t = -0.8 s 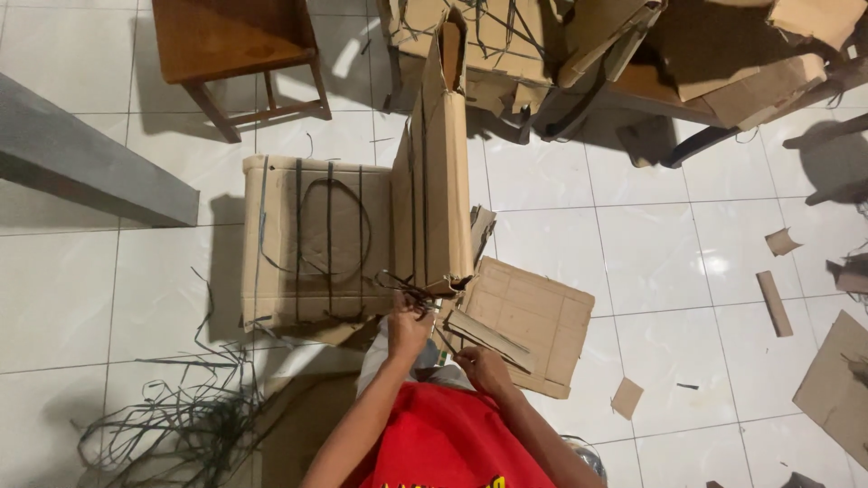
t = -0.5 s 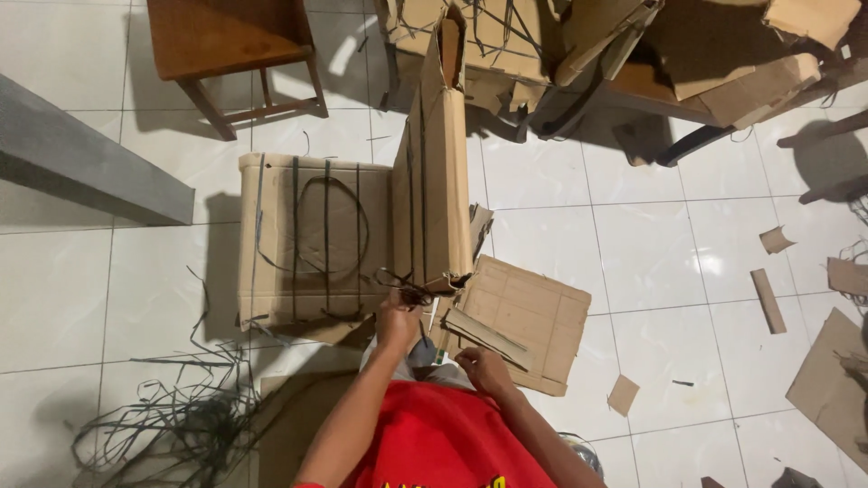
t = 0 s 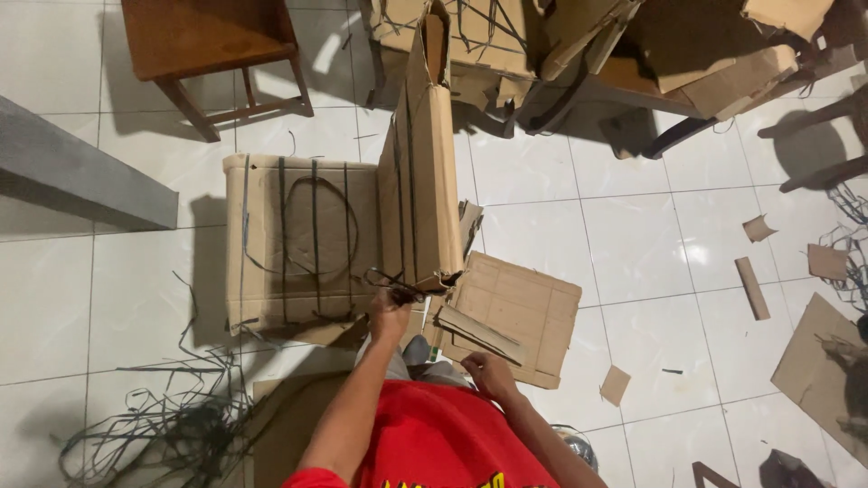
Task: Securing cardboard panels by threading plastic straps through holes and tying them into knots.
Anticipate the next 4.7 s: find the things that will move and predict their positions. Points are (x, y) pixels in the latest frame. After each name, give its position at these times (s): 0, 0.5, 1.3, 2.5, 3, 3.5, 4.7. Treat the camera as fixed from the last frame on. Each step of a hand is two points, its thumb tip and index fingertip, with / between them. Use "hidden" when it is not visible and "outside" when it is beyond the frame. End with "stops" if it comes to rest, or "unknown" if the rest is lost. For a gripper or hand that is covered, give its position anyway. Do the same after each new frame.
loose black plastic strap: (327, 183) (327, 183) (327, 183) (327, 183) (327, 183) (327, 183) (342, 214)
left hand: (406, 303)/(398, 287) (399, 315)/(394, 288) (373, 347)/(368, 333) (324, 431)/(326, 424) (324, 432)/(323, 428) (394, 436)/(393, 432) (367, 267)/(366, 262)
right hand: (465, 363)/(463, 363) (472, 368)/(473, 368) (476, 377)/(475, 378) (444, 432)/(446, 431) (447, 443)/(449, 440) (491, 444)/(491, 444) (366, 265)/(369, 263)

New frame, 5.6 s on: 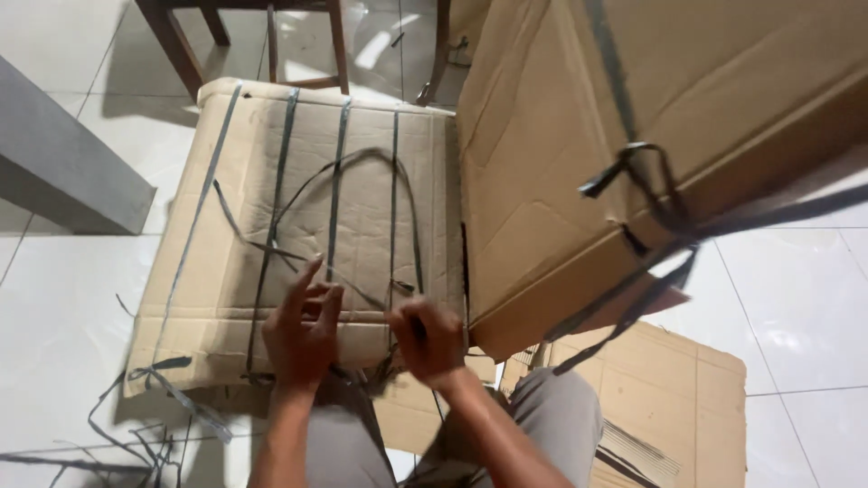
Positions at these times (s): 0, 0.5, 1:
loose black plastic strap: (380, 155) (455, 331) (498, 381)
left hand: (339, 290)/(320, 259) (339, 295)/(324, 261) (383, 250)/(384, 234)
right hand: (389, 310)/(396, 315) (567, 381)/(556, 380) (636, 343)/(625, 334)

